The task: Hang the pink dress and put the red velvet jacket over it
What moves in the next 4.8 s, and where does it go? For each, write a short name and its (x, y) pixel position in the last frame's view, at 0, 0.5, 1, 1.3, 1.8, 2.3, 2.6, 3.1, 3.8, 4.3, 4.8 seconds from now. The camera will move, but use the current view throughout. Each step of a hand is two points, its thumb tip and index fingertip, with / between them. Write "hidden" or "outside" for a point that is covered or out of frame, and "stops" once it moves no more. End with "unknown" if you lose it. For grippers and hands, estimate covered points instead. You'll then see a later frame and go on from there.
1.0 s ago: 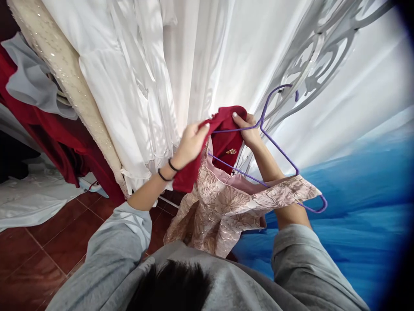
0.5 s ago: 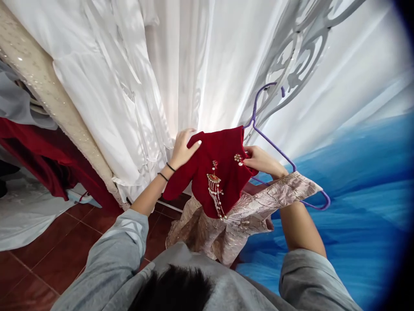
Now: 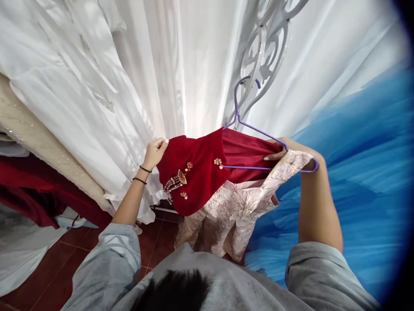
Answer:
red velvet jacket: (204, 166) (229, 157) (218, 160) (225, 167) (232, 156) (220, 158) (220, 163) (231, 165) (222, 170) (220, 168) (223, 173)
pink brocade dress: (225, 213) (225, 213) (225, 213) (225, 213) (233, 213) (228, 232) (226, 245) stops
purple plastic hanger: (238, 124) (238, 124) (238, 124) (238, 124) (234, 119) stops
left hand: (167, 140)/(162, 150) (210, 140)/(203, 140) (203, 137)/(192, 143) (205, 142)/(201, 141) (274, 159)/(262, 163) (255, 149)/(250, 156) (259, 150)/(252, 154) (245, 130)/(235, 138) (205, 141)/(202, 124) (210, 156)/(213, 158) (225, 149)/(224, 149)
right hand: (261, 163)/(255, 155) (304, 136)/(312, 115) (300, 155)/(293, 151) (313, 156)/(306, 154) (354, 137)/(341, 130) (234, 178)/(235, 168) (288, 172)/(296, 158) (306, 193)/(298, 187) (253, 169)/(237, 157) (229, 170)/(239, 164) (233, 162)/(235, 172)

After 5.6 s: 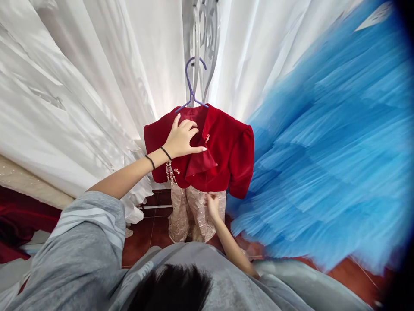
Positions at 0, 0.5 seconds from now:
left hand: (206, 147)/(200, 134) (191, 138)/(194, 125)
right hand: (204, 190)/(206, 196) (220, 186)/(219, 190)

